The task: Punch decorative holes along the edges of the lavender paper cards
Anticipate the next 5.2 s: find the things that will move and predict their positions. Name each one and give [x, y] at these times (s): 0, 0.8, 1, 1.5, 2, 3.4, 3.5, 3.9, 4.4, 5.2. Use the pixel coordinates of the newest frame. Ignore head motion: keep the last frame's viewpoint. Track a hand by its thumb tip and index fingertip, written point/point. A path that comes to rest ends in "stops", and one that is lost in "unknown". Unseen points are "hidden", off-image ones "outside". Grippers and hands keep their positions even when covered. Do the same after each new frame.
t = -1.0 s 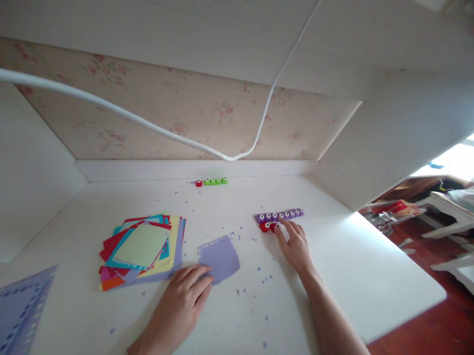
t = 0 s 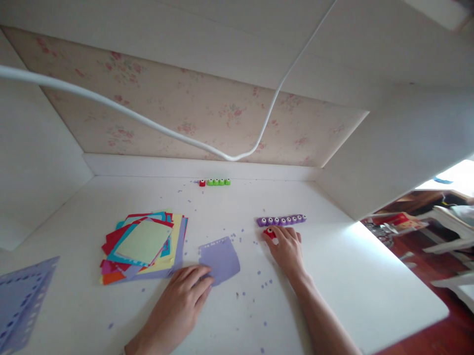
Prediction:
small lavender paper card: [220, 259] [220, 259] [220, 259] [220, 259] [220, 259] [225, 261] [225, 259] [220, 231] [219, 234] [226, 238]
red craft punch: [202, 182] [202, 182] [202, 182] [202, 182] [202, 182] [202, 182] [202, 182] [202, 182] [204, 182] [197, 258]
left hand: [208, 288]/[216, 282] [207, 288]/[217, 281] [207, 288]/[217, 281] [208, 288]/[217, 281] [209, 289]/[217, 282] [207, 288]/[221, 282] [206, 283]/[222, 274] [211, 255]/[219, 250] [208, 185]/[206, 179] [195, 260]/[200, 252]
right hand: [266, 234]/[269, 227] [278, 242]/[272, 240] [275, 242]/[268, 239] [273, 245]/[268, 245] [268, 235]/[266, 230] [256, 249]/[250, 246] [245, 253]/[238, 250] [244, 243]/[243, 235] [225, 235]/[229, 217] [236, 233]/[235, 234]

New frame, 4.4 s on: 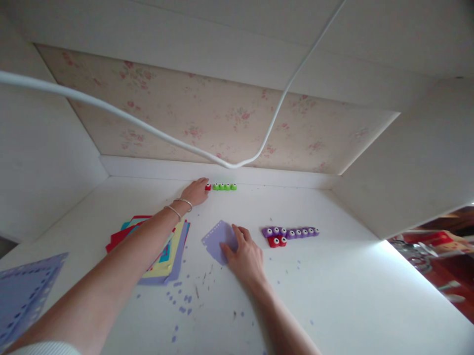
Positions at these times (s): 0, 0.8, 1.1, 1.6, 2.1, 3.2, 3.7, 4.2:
small lavender paper card: [220, 242] [228, 247] [225, 250] [230, 246] [226, 252] [224, 250] stops
red craft punch: [208, 186] [192, 268] [190, 276] [190, 273] [190, 275] [194, 274] [190, 271] [189, 270]
left hand: [212, 189]/[211, 182] [191, 269]/[197, 261] [193, 279]/[197, 267] [192, 282]/[195, 267] [189, 282]/[197, 269] [197, 279]/[201, 269] [196, 277]/[196, 263] [193, 277]/[195, 263]
right hand: [226, 244]/[231, 225] [237, 243]/[237, 244] [239, 252]/[237, 248] [239, 242]/[239, 243] [241, 242]/[238, 243] [228, 253]/[229, 254] stops

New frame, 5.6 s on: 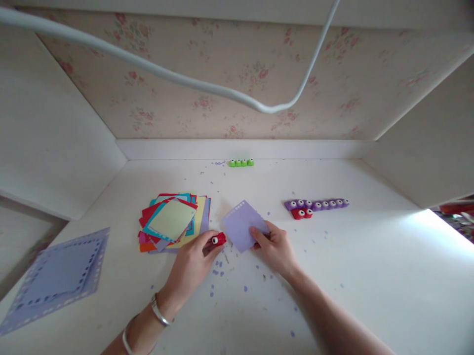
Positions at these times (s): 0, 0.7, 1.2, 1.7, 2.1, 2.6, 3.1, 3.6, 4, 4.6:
small lavender paper card: [244, 226] [241, 229] [239, 233] [242, 232] [244, 230] [246, 227] [243, 230] [240, 236] stops
right hand: [252, 228]/[250, 231] [250, 231]/[251, 238] [246, 236]/[245, 237] [252, 232]/[254, 241] [254, 231]/[256, 241] [257, 228]/[259, 237] [254, 230]/[256, 240] [250, 237]/[251, 244] stops

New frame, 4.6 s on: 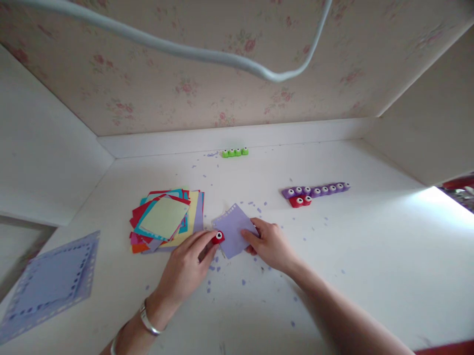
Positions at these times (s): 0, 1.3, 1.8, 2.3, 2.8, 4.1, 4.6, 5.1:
left hand: [216, 247]/[220, 233] [215, 246]/[221, 234] [217, 247]/[224, 235] [216, 247]/[225, 234] [216, 241]/[228, 241] [213, 242]/[219, 229] [217, 244]/[224, 232] [216, 241]/[225, 241]

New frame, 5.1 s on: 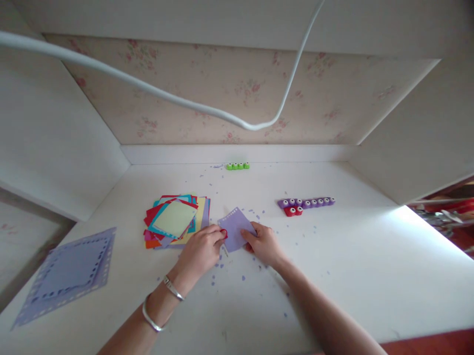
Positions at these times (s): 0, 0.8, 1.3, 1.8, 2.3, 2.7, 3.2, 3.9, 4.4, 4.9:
small lavender paper card: [236, 230] [240, 222] [248, 217] [247, 217] [245, 219] [243, 220] [237, 223] stops
red craft punch: [224, 234] [222, 230] [218, 224] [218, 224] [217, 225] [214, 226] [229, 244] [299, 232] [306, 224] [305, 214]
left hand: [222, 238]/[229, 240] [223, 234]/[224, 225] [217, 229]/[215, 217] [214, 225]/[214, 217] [213, 226]/[214, 216] [210, 225]/[213, 218] [229, 251]/[228, 233] [234, 262]/[241, 261] [229, 251]/[233, 237] [233, 253]/[238, 241]
right hand: [244, 231]/[246, 239] [248, 224]/[250, 232] [255, 219]/[257, 227] [255, 220]/[256, 227] [252, 222]/[253, 229] [250, 223]/[251, 228] [253, 243]/[250, 229] [301, 237]/[298, 227] [312, 224]/[307, 219] [310, 215]/[307, 209]

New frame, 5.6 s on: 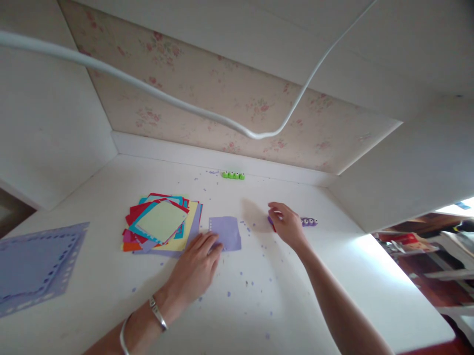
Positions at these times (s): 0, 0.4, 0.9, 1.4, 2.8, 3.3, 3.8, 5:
small lavender paper card: [225, 234] [214, 235] [221, 236] [231, 254] [237, 242] [237, 240] [235, 241] [231, 243]
green craft punch: [242, 177] [241, 176] [247, 185] [220, 238] [214, 243] stops
left hand: [218, 255]/[225, 247] [216, 258]/[221, 253] [213, 258]/[217, 259] [213, 245]/[214, 230] [214, 248]/[217, 239] [214, 247]/[216, 238] [215, 248]/[217, 239] [218, 250]/[221, 239]
right hand: [273, 211]/[268, 205] [246, 184]/[240, 171] [247, 187]/[244, 182] [225, 239]/[215, 216] [249, 238]/[246, 239] [248, 238]/[244, 240] [247, 238]/[243, 238] [244, 240]/[240, 240]

